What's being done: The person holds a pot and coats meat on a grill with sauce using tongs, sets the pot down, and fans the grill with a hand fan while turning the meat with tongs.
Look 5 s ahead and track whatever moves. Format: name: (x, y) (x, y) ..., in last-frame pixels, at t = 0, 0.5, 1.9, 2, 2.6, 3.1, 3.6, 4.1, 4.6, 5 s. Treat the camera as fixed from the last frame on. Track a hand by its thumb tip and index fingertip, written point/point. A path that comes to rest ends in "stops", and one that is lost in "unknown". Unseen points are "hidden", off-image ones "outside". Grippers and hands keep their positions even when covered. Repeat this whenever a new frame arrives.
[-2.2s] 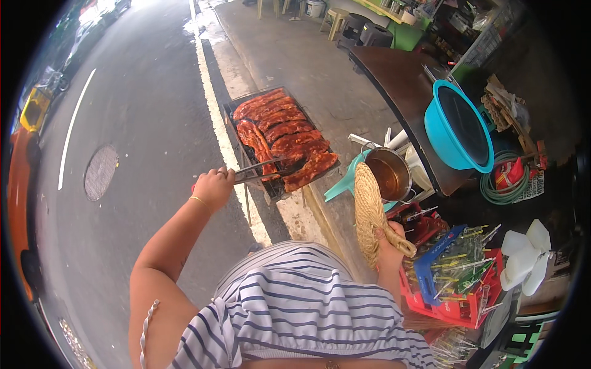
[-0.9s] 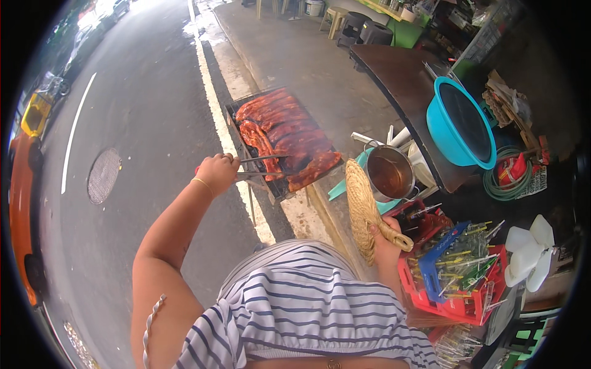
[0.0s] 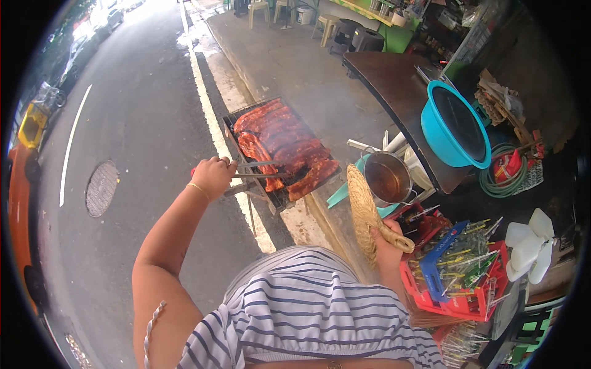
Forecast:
metal tongs with red grips: (251, 170) (264, 169) (252, 176) (252, 174) (259, 159) (250, 173) (248, 161) (265, 161) (248, 164) (251, 159)
woven straw hand fan: (366, 214) (365, 219) (355, 211) (353, 212) (358, 217) (356, 220) (363, 220) (364, 220) (363, 217) (361, 214)
left hand: (226, 177)/(232, 166) (248, 181)/(247, 174) (232, 191)/(231, 179) (232, 190)/(231, 177) (243, 176)/(240, 174) (234, 190)/(228, 193) (228, 175)/(223, 177) (247, 178)/(246, 176) (230, 182)/(228, 169) (234, 176)/(233, 165)
right hand: (370, 231)/(380, 224) (371, 232)/(380, 226) (363, 222)/(371, 215) (363, 224)/(371, 217) (367, 228)/(377, 221) (366, 228)/(375, 223) (371, 230)/(380, 224) (374, 229)/(383, 222) (373, 225)/(382, 220) (370, 222)/(379, 217)

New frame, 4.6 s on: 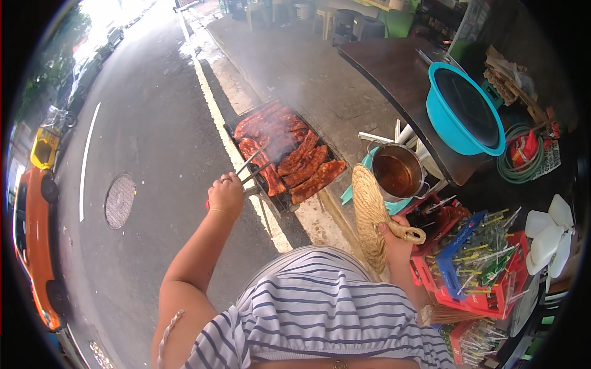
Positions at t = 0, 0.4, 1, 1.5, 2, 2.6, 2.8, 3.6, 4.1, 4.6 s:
metal tongs with red grips: (249, 170) (252, 164) (247, 166) (262, 154) (262, 163) (259, 155) (257, 165) (240, 158) (239, 157) (246, 147)
woven straw hand fan: (369, 217) (366, 214) (361, 220) (359, 217) (366, 223) (366, 226) (364, 230) (346, 204) (354, 223) (351, 230)
left hand: (233, 189)/(230, 177) (237, 184)/(235, 172) (234, 177)/(232, 181) (256, 170)/(250, 169) (251, 178)/(248, 167) (244, 174)/(243, 164) (242, 180)/(243, 170) (226, 174)/(223, 163) (225, 173)/(223, 159) (231, 161)/(229, 155)
right hand: (380, 226)/(390, 219) (376, 223)/(385, 217) (372, 229)/(382, 221) (369, 227)/(379, 219) (375, 232)/(384, 226) (375, 234)/(384, 229) (373, 236)/(382, 230) (352, 227)/(360, 214) (366, 233)/(375, 225) (359, 241)/(368, 235)

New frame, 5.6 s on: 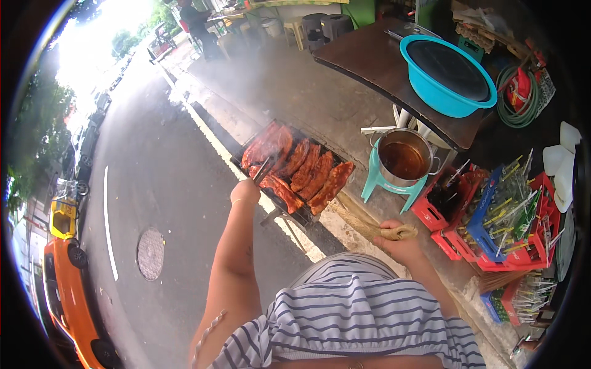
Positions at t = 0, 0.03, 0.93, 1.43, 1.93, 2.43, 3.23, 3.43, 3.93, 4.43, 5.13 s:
metal tongs with red grips: (260, 173) (261, 172) (241, 176) (241, 163) (241, 178) (251, 169) (246, 157) (247, 157) (252, 158) (249, 154) (231, 163)
woven straw hand fan: (362, 224) (362, 224) (362, 225) (359, 226) (359, 225) (355, 225) (350, 230) (337, 234) (346, 233) (346, 219) (203, 209)
left hand: (256, 188)/(251, 187) (255, 188)/(251, 187) (234, 192)/(231, 187) (231, 181)/(229, 181) (239, 193)/(232, 187) (244, 185)/(241, 177) (234, 178)/(230, 178) (241, 173)/(235, 172) (240, 172)/(239, 169) (240, 168)/(236, 167) (223, 180)/(220, 178)
right hand: (375, 239)/(381, 231) (375, 240)/(381, 232) (371, 235)/(378, 222) (370, 234)/(376, 223) (370, 235)/(377, 224) (365, 234)/(372, 222) (356, 238)/(363, 230) (344, 240)/(351, 231) (357, 246)/(364, 232) (357, 228)/(367, 215) (220, 222)/(230, 208)

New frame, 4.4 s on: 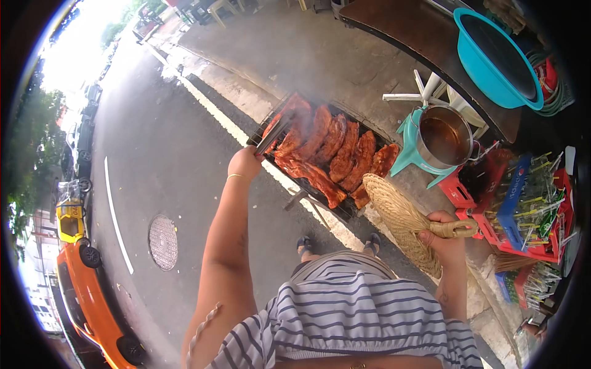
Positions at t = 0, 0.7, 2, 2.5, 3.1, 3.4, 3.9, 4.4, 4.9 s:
metal tongs with red grips: (271, 138) (248, 149) (236, 145) (261, 143) (262, 171) (254, 174) (264, 180) (263, 193) (301, 197)
woven straw hand fan: (406, 224) (233, 231) (347, 247) (343, 260) (324, 240) (325, 215) (293, 218) (303, 252) (399, 292)
left hand: (262, 156)/(256, 155) (241, 171)/(236, 168) (224, 167)/(228, 170) (255, 162)/(250, 163) (246, 197)/(243, 187) (245, 201)/(243, 195) (257, 205)/(255, 198) (256, 219)/(254, 211) (289, 229)/(286, 222)
right hand: (419, 236)/(428, 220) (267, 256)/(277, 237) (352, 270)/(370, 264) (348, 282)/(366, 277) (336, 273)/(354, 262) (329, 253)/(346, 242) (310, 265)/(324, 252) (339, 293)/(351, 276) (391, 317)/(408, 307)

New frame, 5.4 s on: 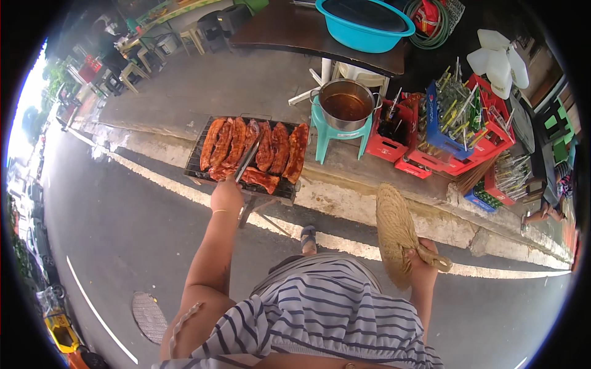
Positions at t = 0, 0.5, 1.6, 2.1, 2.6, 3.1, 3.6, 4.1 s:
metal tongs with red grips: (246, 163) (244, 158) (273, 159) (276, 144) (256, 165) (337, 120) (349, 116) hidden
woven straw hand fan: (398, 235) (367, 174) (372, 143) (379, 131) (364, 134) (403, 132) (411, 126) (361, 115)
left hand: (238, 187)/(233, 183) (237, 181)/(234, 175) (296, 184)/(288, 191) (301, 168)/(291, 171) (284, 184)/(278, 188) (341, 146)/(333, 145) (351, 129)/(338, 128) (331, 237)/(325, 239)
right hand: (407, 250)/(416, 242) (386, 187)/(392, 178) (397, 133)/(388, 121) (409, 115)/(399, 103) (389, 134)/(379, 124) (423, 140)/(417, 130) (430, 137)/(430, 130) (400, 106)/(388, 96)

